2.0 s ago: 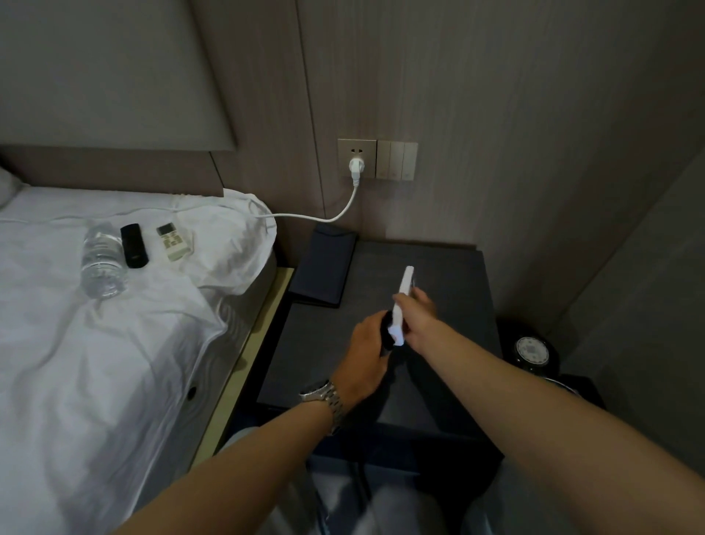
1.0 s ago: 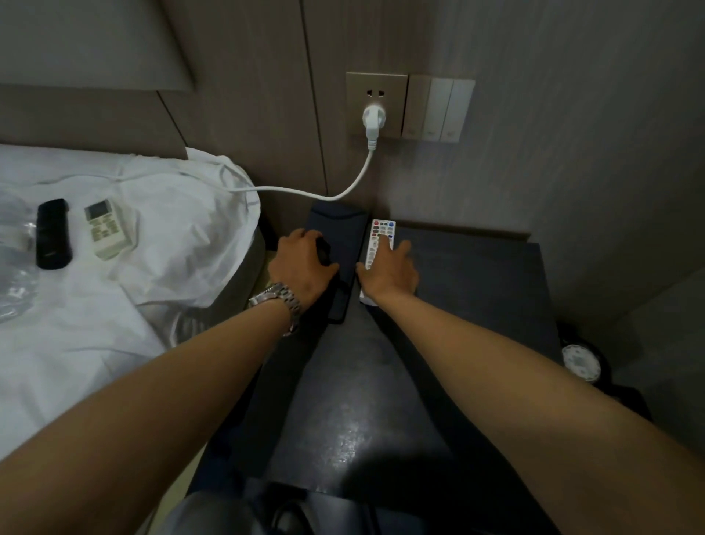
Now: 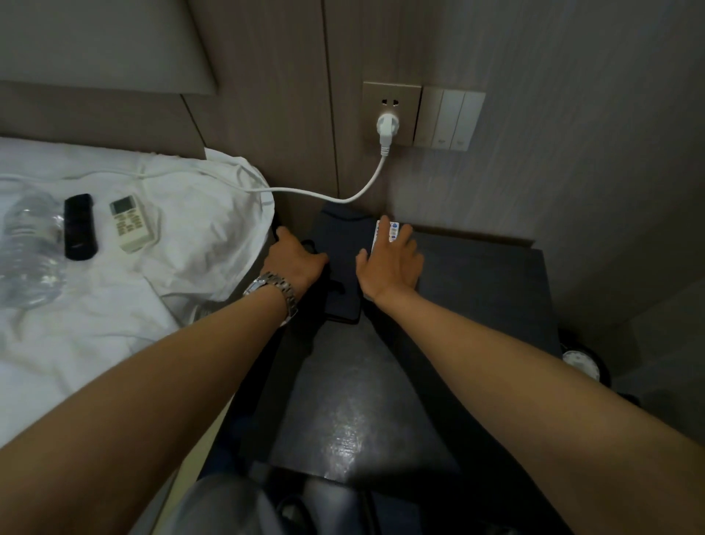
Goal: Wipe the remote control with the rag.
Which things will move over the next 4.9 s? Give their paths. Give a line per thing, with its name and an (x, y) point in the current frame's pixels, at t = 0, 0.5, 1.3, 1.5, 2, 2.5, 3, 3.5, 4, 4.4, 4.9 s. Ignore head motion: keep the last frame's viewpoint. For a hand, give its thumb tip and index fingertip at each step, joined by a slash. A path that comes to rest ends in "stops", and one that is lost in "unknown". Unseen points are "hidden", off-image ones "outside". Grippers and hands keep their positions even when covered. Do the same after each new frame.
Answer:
cream air conditioner remote: (131, 223) (131, 223) (128, 219) (141, 203) (198, 250) (430, 239) (521, 296) (478, 333) (494, 322) (507, 313) (472, 302)
dark gray and blue rag: (310, 252) (226, 260) (132, 276) (129, 260) (172, 205) (402, 271) (480, 354) (429, 305) (499, 335) (539, 372) (440, 359)
left hand: (329, 254)/(291, 238) (187, 221)/(200, 229) (49, 226)/(72, 232) (36, 223)/(59, 228) (108, 167)/(163, 186) (410, 217)/(424, 255) (470, 271)/(473, 300) (418, 244)/(425, 251) (563, 331)/(534, 317) (552, 356)/(523, 343) (469, 340)/(454, 311)
right hand: (364, 248)/(389, 219) (244, 254)/(236, 257) (117, 231)/(146, 217) (126, 223)/(156, 206) (192, 263)/(191, 275) (417, 232)/(392, 257) (493, 290)/(489, 296) (493, 302)/(466, 315) (499, 305)/(475, 308) (514, 321)/(491, 317) (484, 293)/(463, 300)

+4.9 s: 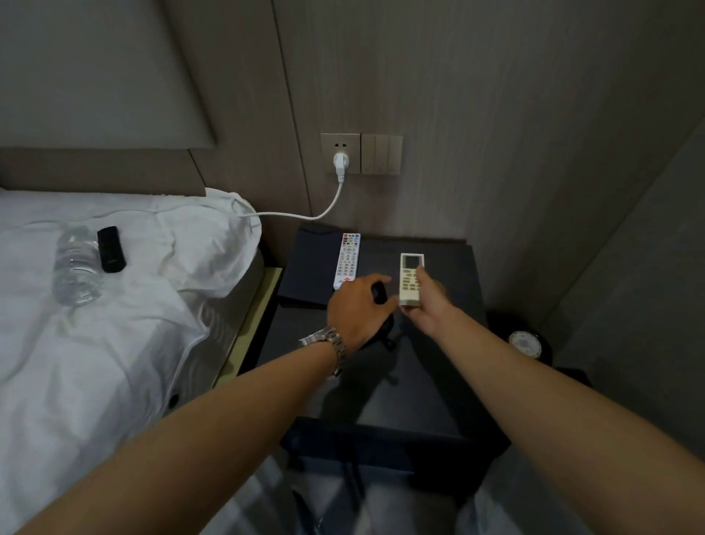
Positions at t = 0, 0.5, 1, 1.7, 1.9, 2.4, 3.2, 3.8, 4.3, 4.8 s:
cream air conditioner remote: (411, 279) (383, 262) (387, 264) (389, 260) stops
black remote: (111, 249) (111, 249) (111, 249) (111, 249) (111, 249) (111, 249) (110, 244) (139, 253) (181, 278) (296, 283)
dark gray and blue rag: (382, 312) (366, 284) (377, 284) (376, 293) (370, 296) (273, 282) (121, 296) (134, 299) (134, 307) (283, 271)
left hand: (399, 294)/(390, 278) (376, 278)/(369, 268) (377, 268)/(373, 269) (378, 269)/(375, 267) (371, 269)/(364, 272) (274, 265)/(264, 271) (98, 261)/(87, 248) (113, 270)/(106, 266) (124, 256)/(124, 276) (281, 243)/(294, 263)
right hand: (416, 269)/(402, 276) (387, 251)/(384, 261) (389, 252)/(393, 258) (399, 244)/(405, 256) (396, 244)/(396, 254) (286, 253)/(289, 269) (110, 243)/(119, 243) (123, 266)/(139, 265) (151, 302)/(159, 297) (298, 258)/(279, 305)

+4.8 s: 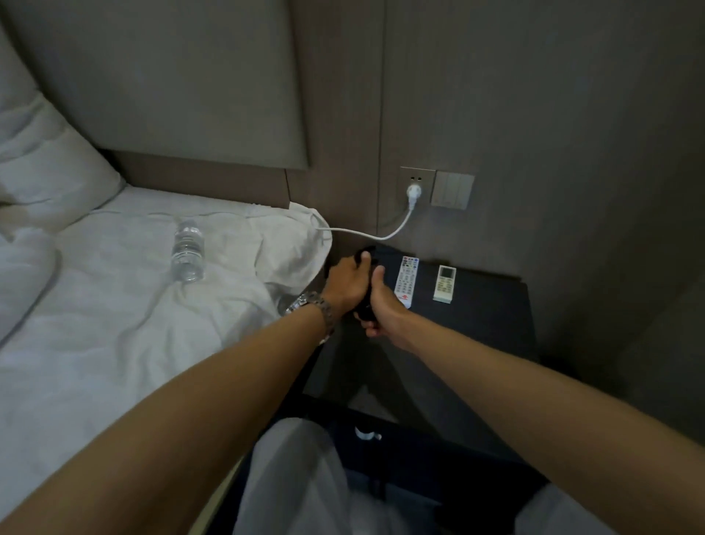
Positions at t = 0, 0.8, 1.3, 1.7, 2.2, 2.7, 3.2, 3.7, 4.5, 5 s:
black remote: (367, 289) (453, 288) (417, 317) (427, 291) (429, 297) (424, 276) stops
dark gray and blue rag: (361, 276) (429, 319) (403, 267) (425, 290) (414, 324) (418, 288) (405, 292) (405, 294) (417, 295) (407, 286)
left hand: (366, 252)/(370, 270) (403, 276)/(403, 291) (404, 253)/(410, 266) (430, 278)/(435, 289) (409, 303)/(408, 299) (425, 307)/(417, 278) (411, 309)/(401, 283) (410, 310)/(401, 282) (419, 289)/(417, 286) (408, 287)/(404, 282)
right hand: (377, 266)/(354, 303) (456, 286)/(442, 292) (414, 287)/(397, 308) (424, 288)/(408, 291) (424, 283)/(421, 290) (423, 276)/(425, 278) (420, 273)/(426, 275) (422, 270)/(434, 271) (434, 276)/(447, 282) (443, 276)/(454, 273)

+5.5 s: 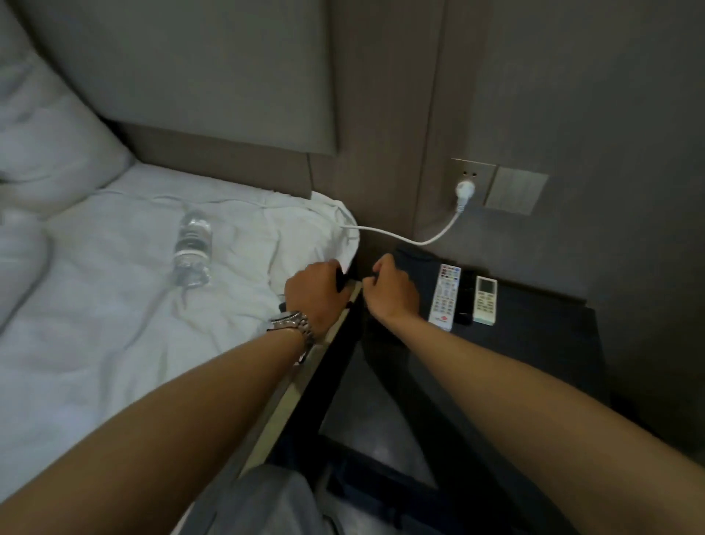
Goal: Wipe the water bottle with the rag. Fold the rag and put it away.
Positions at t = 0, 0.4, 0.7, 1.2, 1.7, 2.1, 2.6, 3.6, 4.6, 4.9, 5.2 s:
clear plastic water bottle: (193, 250) (193, 250) (200, 248) (231, 257) (403, 272) (534, 296) (543, 288) (534, 261) (538, 268) stops
dark gray and blue rag: (340, 283) (216, 295) (204, 308) (239, 303) (380, 338) (454, 360) (467, 347) hidden (512, 389) (545, 419) (577, 444)
left hand: (348, 282)/(337, 276) (226, 248)/(188, 244) (214, 257)/(182, 270) (225, 246)/(224, 280) (392, 282)/(382, 322) (475, 336)/(479, 319) (470, 328)/(488, 299) (474, 323)/(481, 300) (526, 337)/(519, 346) (531, 404)/(525, 386) (514, 401)/(534, 400)
right hand: (370, 279)/(375, 273) (236, 259)/(232, 269) (214, 245)/(208, 271) (259, 252)/(251, 273) (406, 258)/(403, 273) (518, 303)/(557, 296) (524, 299)/(550, 287) (512, 271)/(539, 257) (530, 361)/(520, 364) (565, 377)/(549, 380) (587, 387)/(574, 391)

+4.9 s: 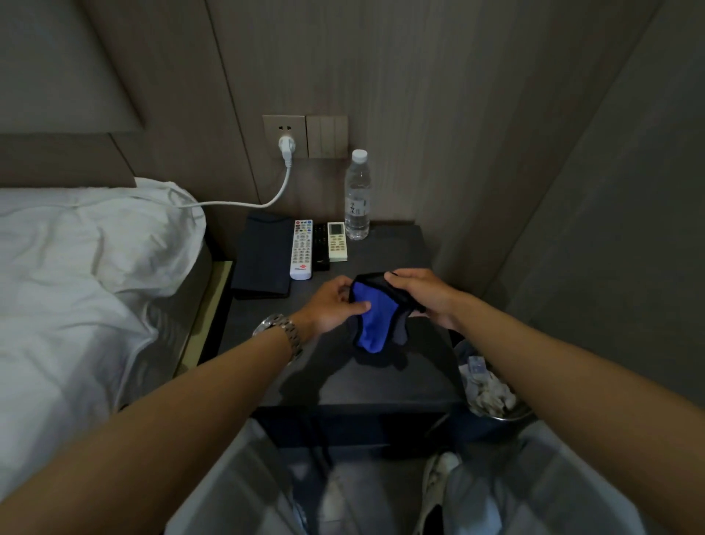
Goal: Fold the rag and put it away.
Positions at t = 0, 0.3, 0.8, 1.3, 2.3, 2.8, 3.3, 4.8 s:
dark gray and blue rag: (380, 313) (394, 319) (406, 320) (397, 343) (394, 336) (402, 310) (391, 315) (396, 328)
left hand: (369, 306)/(363, 294) (350, 307)/(363, 300) (369, 315)/(370, 324) (393, 334)/(376, 339) (365, 340)/(342, 342) (367, 339)/(374, 319) (372, 272)/(389, 275) (369, 300)/(374, 309)
right hand: (383, 276)/(377, 283) (387, 274)/(383, 281) (419, 296)/(401, 276) (428, 304)/(427, 293) (435, 292)/(435, 288) (417, 283)/(410, 273) (435, 258)/(407, 282) (423, 296)/(426, 297)

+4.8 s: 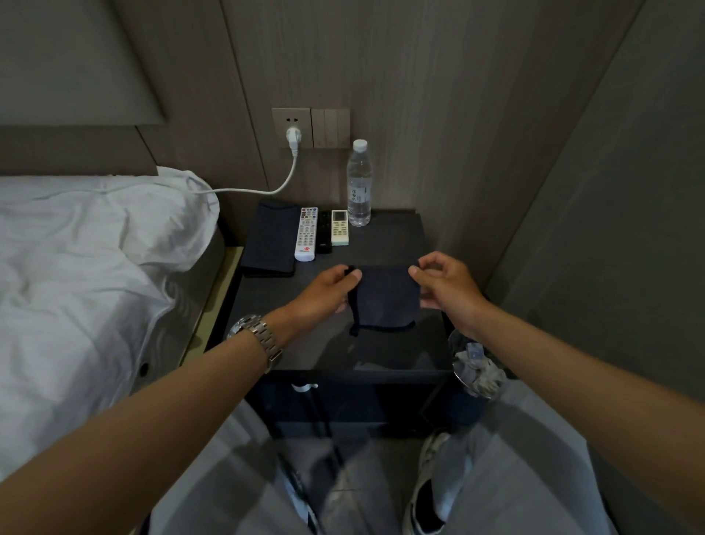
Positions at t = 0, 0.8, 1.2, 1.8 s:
dark gray and blue rag: (384, 297) (390, 279) (399, 222) (393, 225)
left hand: (361, 271)/(366, 279) (377, 285)/(362, 261) (383, 234)/(384, 212) (389, 238)/(386, 224)
right hand: (411, 268)/(413, 269) (411, 289)/(413, 264) (418, 235)/(418, 217) (395, 244)/(400, 227)

